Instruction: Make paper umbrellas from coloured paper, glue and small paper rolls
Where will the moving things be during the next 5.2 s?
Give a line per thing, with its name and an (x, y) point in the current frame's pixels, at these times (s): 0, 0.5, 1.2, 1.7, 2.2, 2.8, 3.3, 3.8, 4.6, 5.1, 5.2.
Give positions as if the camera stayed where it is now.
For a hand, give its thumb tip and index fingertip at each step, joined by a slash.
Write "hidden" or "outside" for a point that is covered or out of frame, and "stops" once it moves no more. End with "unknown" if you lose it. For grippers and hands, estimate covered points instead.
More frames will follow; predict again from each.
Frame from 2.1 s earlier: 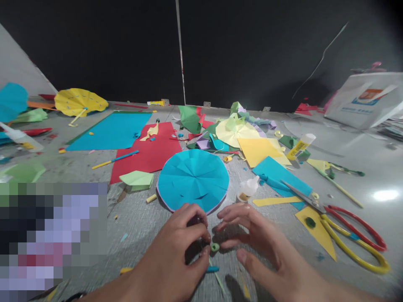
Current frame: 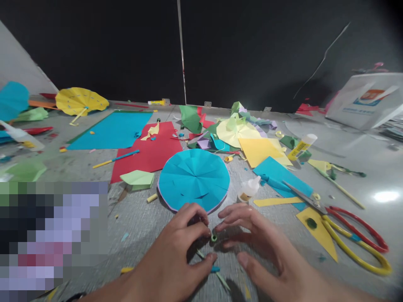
small light green paper roll: (213, 238) (216, 240) (217, 240) (216, 241) (216, 239) (213, 237) (217, 235) (220, 241) (226, 264) (223, 259) (224, 258)
left hand: (209, 251)/(216, 247) (211, 253)/(216, 249) (211, 253)/(216, 251) (212, 252)/(213, 252) (208, 250)/(208, 255) (207, 240)/(212, 242) (209, 238)/(212, 242) (211, 240)/(203, 220) (217, 257)/(211, 238) (209, 246)/(212, 229) (213, 249)/(216, 233)
right hand: (234, 249)/(225, 225) (239, 273)/(226, 241) (246, 242)/(231, 235) (302, 188)/(363, 220) (306, 192)/(307, 188) (241, 237)/(232, 236) (231, 238)/(227, 238) (226, 238)/(221, 220) (232, 264)/(223, 258) (228, 259)/(222, 248) (229, 260)/(224, 251)

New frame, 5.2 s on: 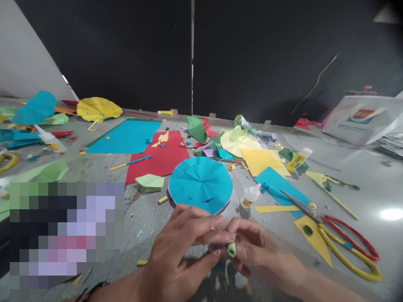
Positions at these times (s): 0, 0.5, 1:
small light green paper roll: (232, 249) (236, 247) (248, 226)
left hand: (222, 241)/(226, 225) (227, 251)/(234, 222) (182, 162)/(183, 170)
right hand: (236, 251)/(230, 246) (239, 248)/(230, 243) (252, 228)/(244, 224)

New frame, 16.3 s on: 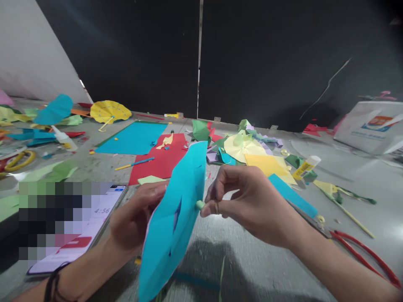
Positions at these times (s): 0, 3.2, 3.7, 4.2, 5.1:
small light green paper roll: (200, 205) (198, 204) (211, 193) (193, 203) (176, 213)
round blue pleated paper umbrella with lilac underside: hidden hidden hidden (162, 262) (157, 231)
right hand: (204, 208)/(222, 203) (204, 207)/(221, 205) (207, 195)/(224, 195) (195, 218)/(201, 218) (187, 218)/(184, 216)

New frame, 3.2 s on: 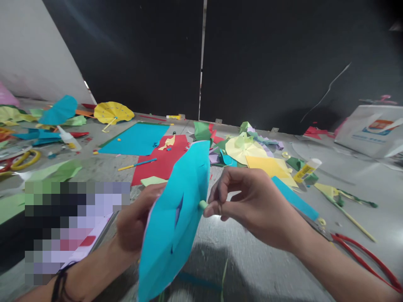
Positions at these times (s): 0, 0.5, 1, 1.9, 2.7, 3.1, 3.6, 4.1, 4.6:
small light green paper roll: (203, 205) (217, 193) (198, 203) (180, 213) (178, 216) (171, 213) (192, 213) (215, 213) (222, 213)
round blue pleated paper umbrella with lilac underside: hidden hidden (172, 259) (162, 230) (166, 228) (165, 226) (187, 225) (209, 222) (219, 222)
right hand: (208, 208)/(225, 206) (211, 196)/(228, 196) (198, 218)/(204, 219) (190, 218)/(187, 217) (190, 221)/(186, 219) (199, 211)/(194, 211) (223, 193)/(218, 196) (237, 195)/(242, 200) (246, 201)/(244, 203)

